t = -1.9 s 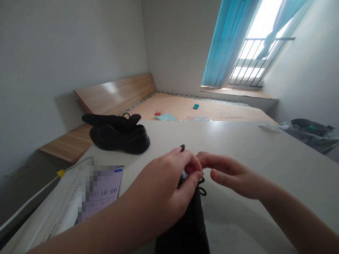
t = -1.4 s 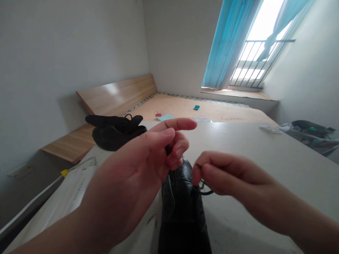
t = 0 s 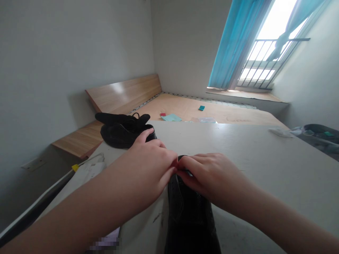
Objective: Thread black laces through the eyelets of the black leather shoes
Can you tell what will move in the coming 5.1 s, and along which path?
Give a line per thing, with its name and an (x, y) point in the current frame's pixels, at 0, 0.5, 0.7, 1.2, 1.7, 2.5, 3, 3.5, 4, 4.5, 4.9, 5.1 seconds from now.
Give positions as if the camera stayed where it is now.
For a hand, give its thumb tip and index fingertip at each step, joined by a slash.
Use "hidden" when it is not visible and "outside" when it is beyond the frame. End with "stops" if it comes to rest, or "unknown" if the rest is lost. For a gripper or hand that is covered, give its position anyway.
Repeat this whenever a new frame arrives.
black shoelace: (185, 173) (176, 171) (169, 168) (173, 178) (176, 179) (198, 180) (171, 156) (175, 147) (197, 142) (220, 167) (213, 176) (214, 177)
left hand: (173, 165)/(171, 176) (173, 167)/(170, 176) (161, 168)/(156, 179) (164, 176)/(162, 189) (168, 178)/(166, 189) (155, 195)/(154, 207) (155, 159)/(160, 145) (168, 146)/(173, 125) (177, 154)/(184, 133) (196, 154)/(209, 152) (194, 149)/(201, 143) (198, 153)/(201, 150)
right hand: (179, 171)/(185, 176) (177, 169)/(182, 173) (182, 170)/(185, 177) (186, 179)/(179, 185) (183, 185)/(176, 185) (193, 154)/(198, 165) (180, 161)/(180, 165) (178, 154)/(176, 150) (186, 143)/(183, 147) (256, 116)/(256, 135) (199, 140)/(200, 163) (195, 138)/(191, 158)

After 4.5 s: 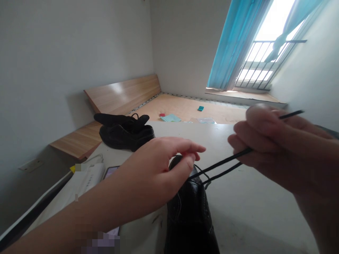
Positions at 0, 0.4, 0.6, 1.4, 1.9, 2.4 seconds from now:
black shoelace: (217, 168) (210, 177) (212, 178) (210, 178) (208, 167) (206, 179)
left hand: (194, 155)/(206, 153) (192, 150)/(199, 144) (196, 154)/(199, 151) (199, 153)/(198, 158) (191, 131)/(186, 139) (177, 166)/(178, 168)
right hand: (251, 119)/(251, 137) (197, 141)/(198, 163) (193, 139)/(189, 159) (192, 142)/(203, 166) (212, 140)/(214, 168) (197, 149)/(207, 166)

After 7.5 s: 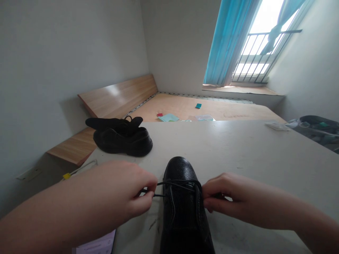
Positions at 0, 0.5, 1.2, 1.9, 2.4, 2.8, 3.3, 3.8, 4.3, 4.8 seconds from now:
black shoelace: (181, 184) (179, 184) (179, 184) (188, 187) (186, 186) (186, 186) (219, 210) hidden (190, 195) (200, 183)
black leather shoe: (184, 207) (184, 207) (184, 208) (188, 210) (185, 211) (184, 211) (190, 231) (190, 231) (190, 231) (185, 219)
left hand: (146, 193)/(140, 207) (153, 192)/(141, 206) (160, 189)/(154, 205) (178, 191)/(172, 204) (159, 201)/(162, 214) (165, 198)/(165, 211) unknown
right hand: (205, 203)/(214, 218) (202, 200)/(211, 206) (199, 209)/(191, 193) (218, 209)/(204, 213) (207, 202)/(202, 211) (207, 201)/(204, 212) unknown

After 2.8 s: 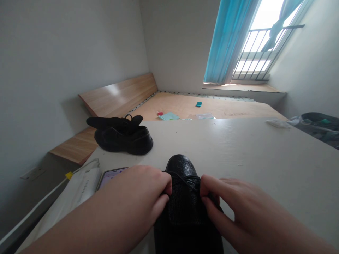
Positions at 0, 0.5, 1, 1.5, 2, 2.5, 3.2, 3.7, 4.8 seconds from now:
black shoelace: (186, 182) (219, 203) hidden (190, 189) (201, 178) (184, 177) (185, 177) (185, 176) (182, 173)
black leather shoe: (185, 207) (190, 223) (190, 223) (190, 223) (186, 214) (188, 211) (189, 213) (189, 211) (189, 216)

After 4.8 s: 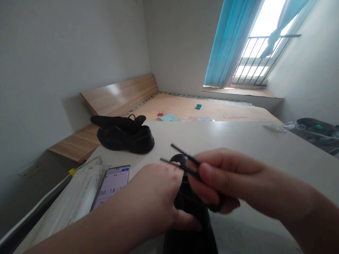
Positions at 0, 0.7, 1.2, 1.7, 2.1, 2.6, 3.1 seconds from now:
black shoelace: (188, 166) (208, 163) (190, 180) (187, 181) stops
black leather shoe: (190, 210) (187, 202) (187, 202) (187, 202) (187, 202) (187, 202) (190, 202)
left hand: (201, 221)/(192, 193) (199, 153)/(190, 183) unknown
right hand: (190, 165)/(213, 198) (205, 120)/(209, 137) (231, 106)/(225, 121) (218, 193)/(229, 205) (209, 199)/(212, 211) (210, 206)/(217, 214) (207, 196)/(208, 201)

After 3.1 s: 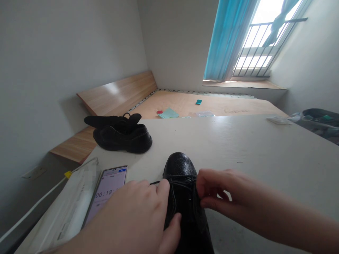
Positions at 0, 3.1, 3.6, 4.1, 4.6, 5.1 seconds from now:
black shoelace: (182, 183) (179, 186) (183, 149) (202, 208) (203, 159) (202, 150)
black leather shoe: (186, 205) hidden (185, 244) (187, 230) (188, 222) (188, 222)

